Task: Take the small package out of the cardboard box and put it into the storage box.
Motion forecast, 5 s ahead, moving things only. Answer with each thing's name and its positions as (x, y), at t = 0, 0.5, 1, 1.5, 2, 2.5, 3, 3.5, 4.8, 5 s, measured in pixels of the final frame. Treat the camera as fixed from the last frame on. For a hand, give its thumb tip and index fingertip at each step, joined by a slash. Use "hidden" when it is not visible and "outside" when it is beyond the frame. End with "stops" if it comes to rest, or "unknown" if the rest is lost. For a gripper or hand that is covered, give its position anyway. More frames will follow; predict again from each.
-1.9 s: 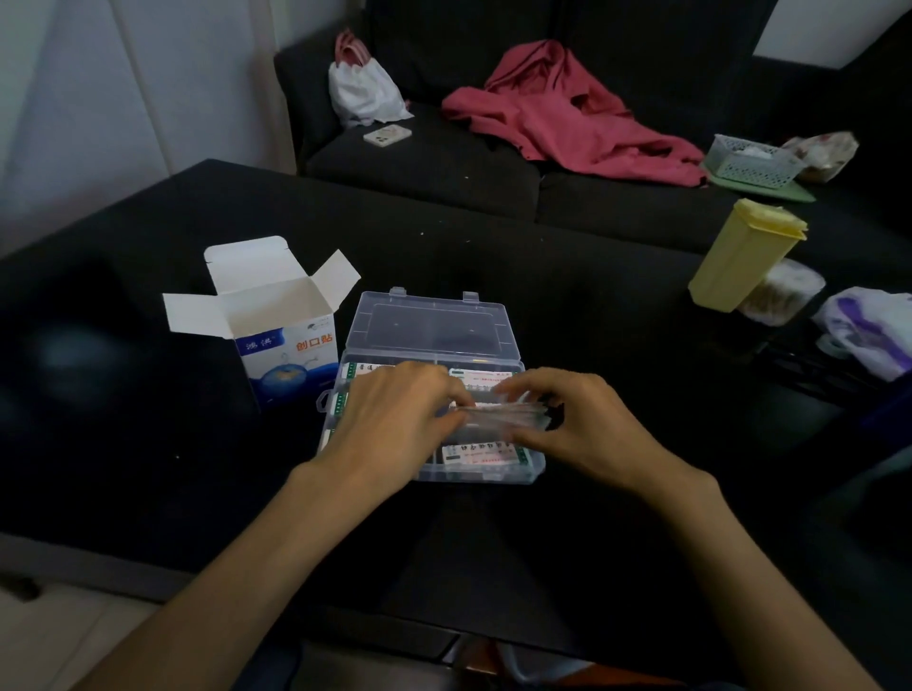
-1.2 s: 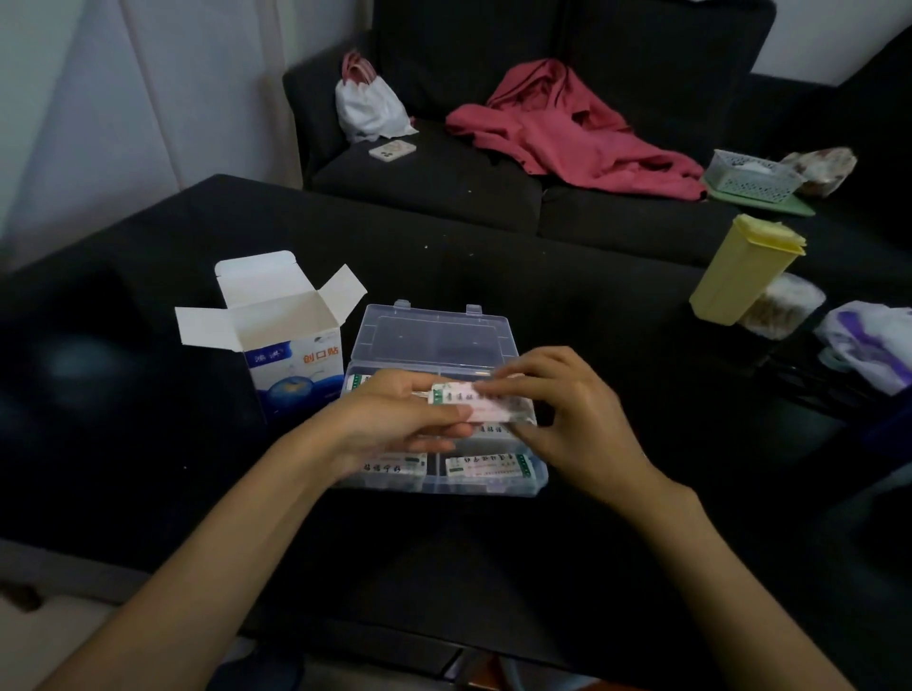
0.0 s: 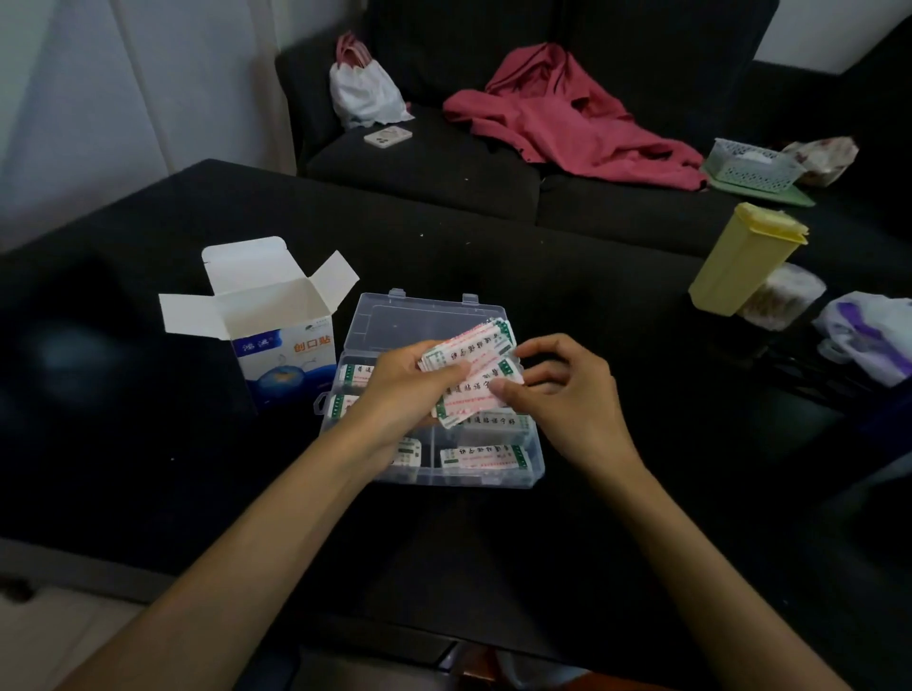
stack of wrapped bandages: (467, 349) (431, 341) (432, 345) (459, 366) (466, 360) (469, 353) (419, 326) (422, 330) (385, 345) (378, 355)
white and green bandage packets: (477, 395) (485, 446) (474, 455) (485, 455) stops
white and green bandage packets: hidden hidden hidden hidden (485, 379) (489, 381) (515, 362) (486, 412) (469, 414) (469, 414)
left hand: (472, 364)/(475, 347) (426, 349)/(425, 327) (428, 354)/(421, 329) (453, 378)/(458, 367) (465, 368)/(470, 347) (460, 363)/(471, 348) (410, 340)/(416, 322) (410, 343)/(418, 326) (369, 328)/(375, 320) (363, 342)/(371, 328)
right hand: (491, 381)/(511, 351) (503, 439)/(504, 413) (480, 445)/(486, 430) (501, 361)/(505, 343) (488, 372)/(500, 338) (496, 374)/(499, 329) (528, 364)/(527, 333) (494, 406)/(489, 391) (406, 347)/(407, 310) (398, 350)/(404, 336)

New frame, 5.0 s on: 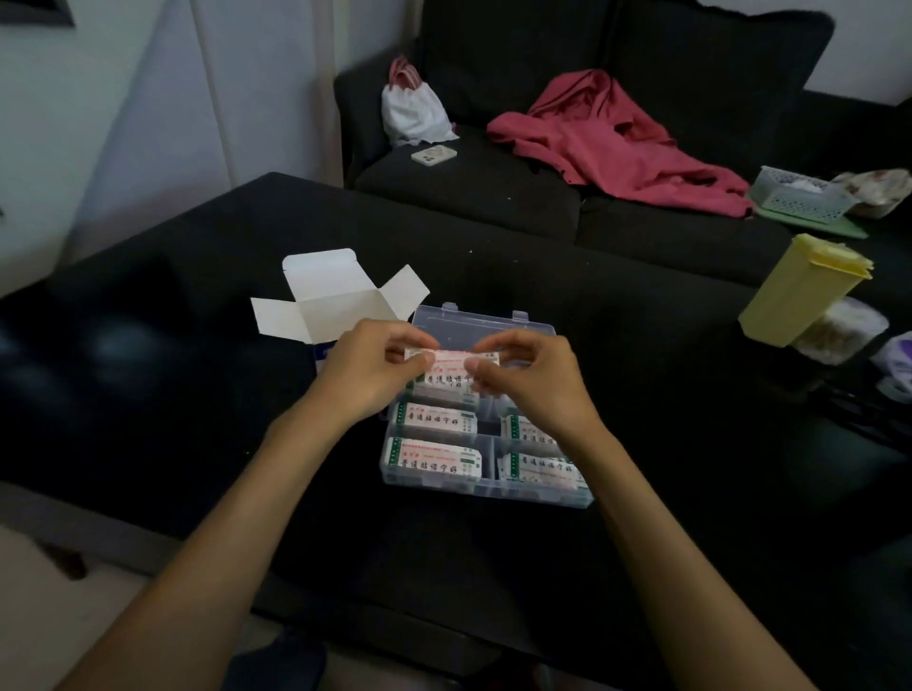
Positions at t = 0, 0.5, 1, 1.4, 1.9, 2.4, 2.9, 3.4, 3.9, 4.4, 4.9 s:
stack of wrapped bandages: (450, 368) (437, 379) (440, 383) (448, 385) (440, 385) (440, 383) (440, 382) (457, 386) stops
left hand: (435, 354)/(441, 341) (420, 374)/(433, 344) (426, 372)/(444, 351) (430, 361)/(443, 353) (426, 365)/(443, 352) (420, 375)/(443, 362) (418, 372)/(440, 361) (521, 439)/(531, 434) (513, 467)/(532, 457) (535, 453)/(516, 439) (514, 441)/(504, 450)
right hand: (469, 364)/(475, 351) (449, 375)/(459, 370) (453, 378)/(455, 378) (482, 382)/(501, 363) (463, 390)/(481, 397) (472, 393)/(490, 383) (465, 381)/(493, 362) (544, 464)/(536, 455) (545, 460)/(536, 439) (549, 462)/(538, 444) (547, 457)/(537, 452)

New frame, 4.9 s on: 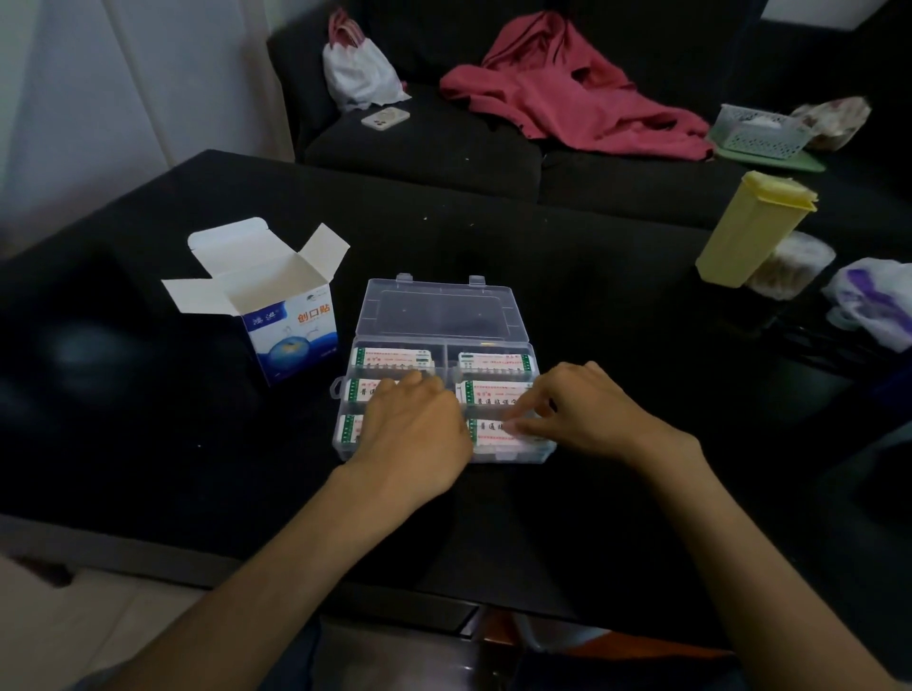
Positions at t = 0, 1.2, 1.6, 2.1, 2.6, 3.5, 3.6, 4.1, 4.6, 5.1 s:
blue and white cardboard box: (279, 306) (279, 306) (279, 306) (279, 306) (279, 306) (279, 306) (279, 306) (255, 307) (241, 314) (247, 320)
left hand: (463, 405)/(457, 414) (494, 408)/(478, 393) (481, 408)/(455, 412) (443, 374)/(454, 362) (457, 389)/(459, 390) (417, 341)/(429, 329) (346, 302)/(352, 277) (225, 309)/(226, 302) (176, 287)/(210, 299) (183, 300)/(190, 289)
right hand: (500, 416)/(492, 413) (524, 427)/(518, 415) (524, 421)/(517, 409) (547, 375)/(526, 366) (546, 380)/(518, 376) (536, 345)/(533, 318) (513, 335)/(510, 308) (291, 312)/(286, 297) (265, 349)/(258, 331) (287, 293)/(273, 249)

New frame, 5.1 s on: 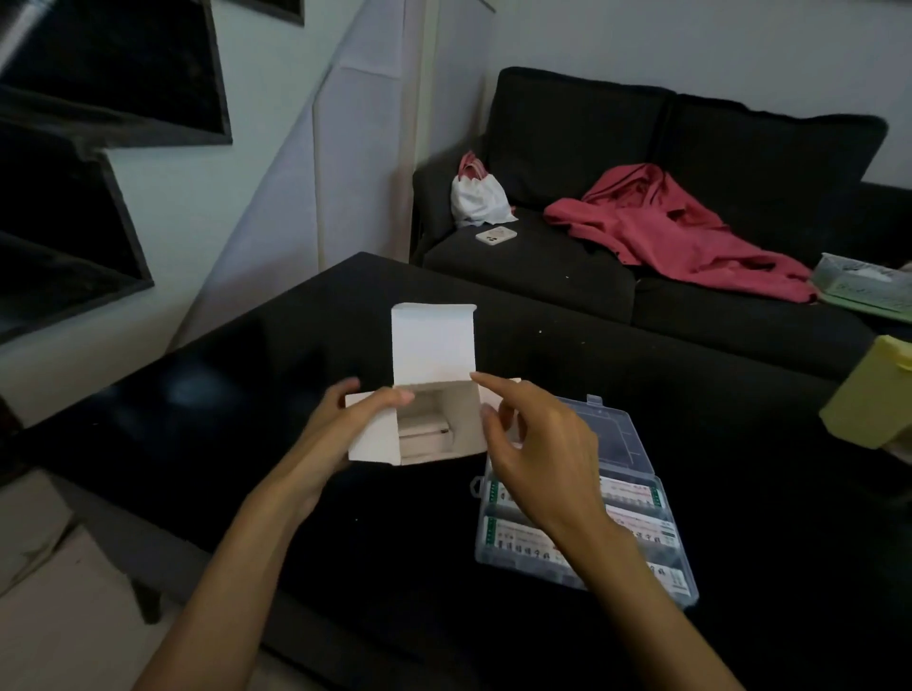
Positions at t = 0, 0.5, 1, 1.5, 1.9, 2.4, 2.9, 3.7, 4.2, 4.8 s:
blue and white cardboard box: (435, 419) (438, 436) (431, 431) (432, 428) (409, 421) (429, 422) stops
small bunch of wrapped bandages: hidden hidden hidden hidden (453, 422) (519, 435) (546, 450) (560, 470) (557, 482) (544, 500)
left hand: (413, 403)/(384, 382) (435, 397)/(415, 402) (428, 391)/(411, 397) (430, 389)/(412, 397) (400, 388)/(396, 415) (506, 401)/(504, 410) (515, 435)/(518, 434) (530, 441)/(531, 436) (512, 452)/(519, 434) (510, 477)/(519, 461)
right hand: (479, 405)/(474, 367) (454, 426)/(448, 404) (407, 454)/(399, 423) (406, 448)/(401, 419) (455, 426)/(453, 412) (512, 432)/(496, 447) (551, 438)/(549, 421) (544, 477)/(532, 460) (551, 477)/(549, 465) (541, 486)/(537, 479)

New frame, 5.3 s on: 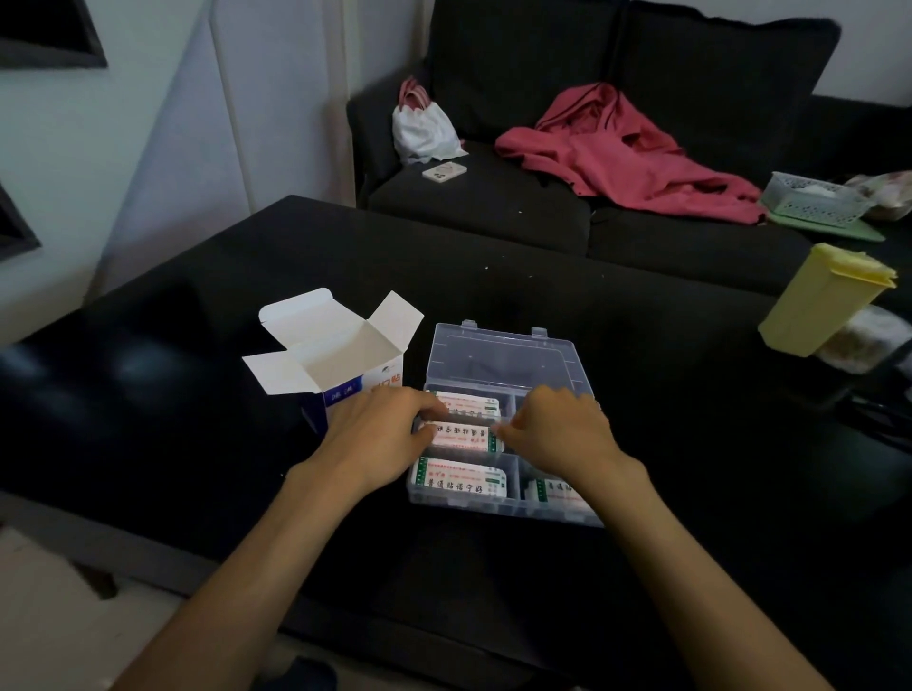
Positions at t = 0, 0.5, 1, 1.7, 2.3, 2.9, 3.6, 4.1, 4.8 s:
blue and white cardboard box: (342, 372) (342, 372) (336, 372) (338, 391) (361, 410) (354, 390) (325, 376) stops
small bunch of wrapped bandages: hidden hidden hidden hidden hidden hidden (346, 338) (451, 373) (477, 390)
left hand: (441, 417)/(457, 400) (448, 393)/(452, 373) (308, 373)/(304, 375) (325, 363)/(318, 359) (340, 395)/(339, 387) (328, 364)/(323, 362) (269, 317)/(249, 306) (461, 361)/(454, 359) (475, 369)/(473, 362)
right hand: (490, 418)/(524, 434) (502, 399)/(523, 420) (381, 385)/(376, 359) (348, 398)/(333, 388) (354, 443)/(352, 399) (347, 400)/(333, 376) (386, 351)/(375, 366) (466, 369)/(453, 383) (517, 358)/(491, 369)

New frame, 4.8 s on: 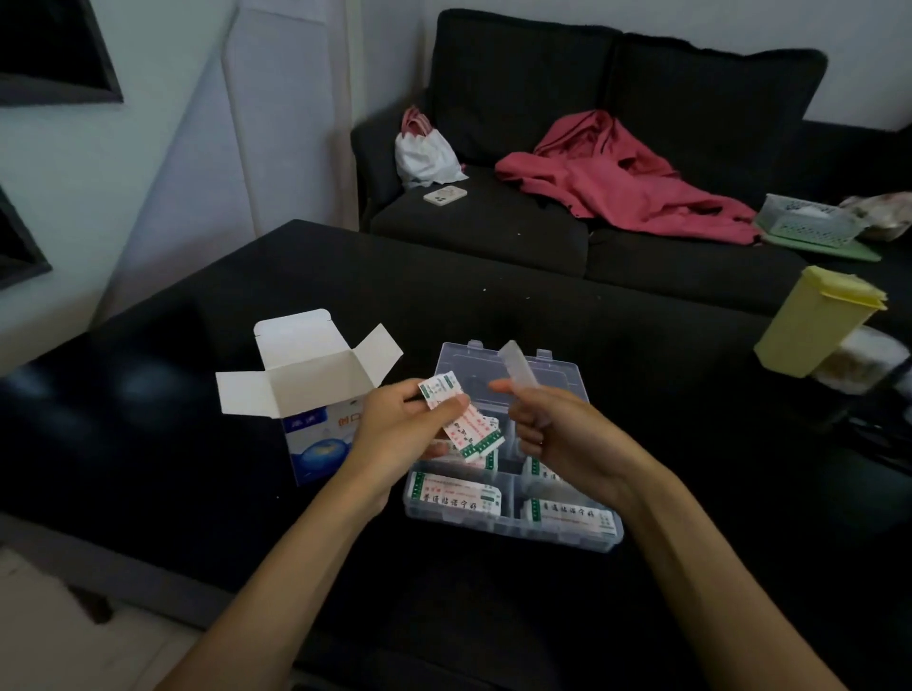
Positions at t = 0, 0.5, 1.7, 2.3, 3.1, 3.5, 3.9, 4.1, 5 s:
blue and white cardboard box: (319, 402) (319, 402) (319, 402) (319, 402) (319, 402) (319, 402) (320, 389) (335, 376) (390, 398)
small bunch of wrapped bandages: (462, 416) (466, 411) (474, 394) (460, 398) (461, 415) (467, 422) stops
left hand: (467, 391)/(465, 385) (466, 387)/(476, 390) (444, 376)/(451, 363) (440, 389)/(442, 374) (444, 400)/(453, 398) (447, 391)/(451, 377) (277, 366)/(238, 359) (275, 377)/(273, 377) (353, 370)/(346, 359)
right hand: (509, 381)/(484, 391) (485, 396)/(487, 390) (493, 401)/(488, 384) (483, 406)/(474, 389) (485, 412)/(493, 414) (489, 392)/(495, 396) (356, 398)/(337, 362) (347, 414)/(347, 405) (391, 407)/(373, 401)

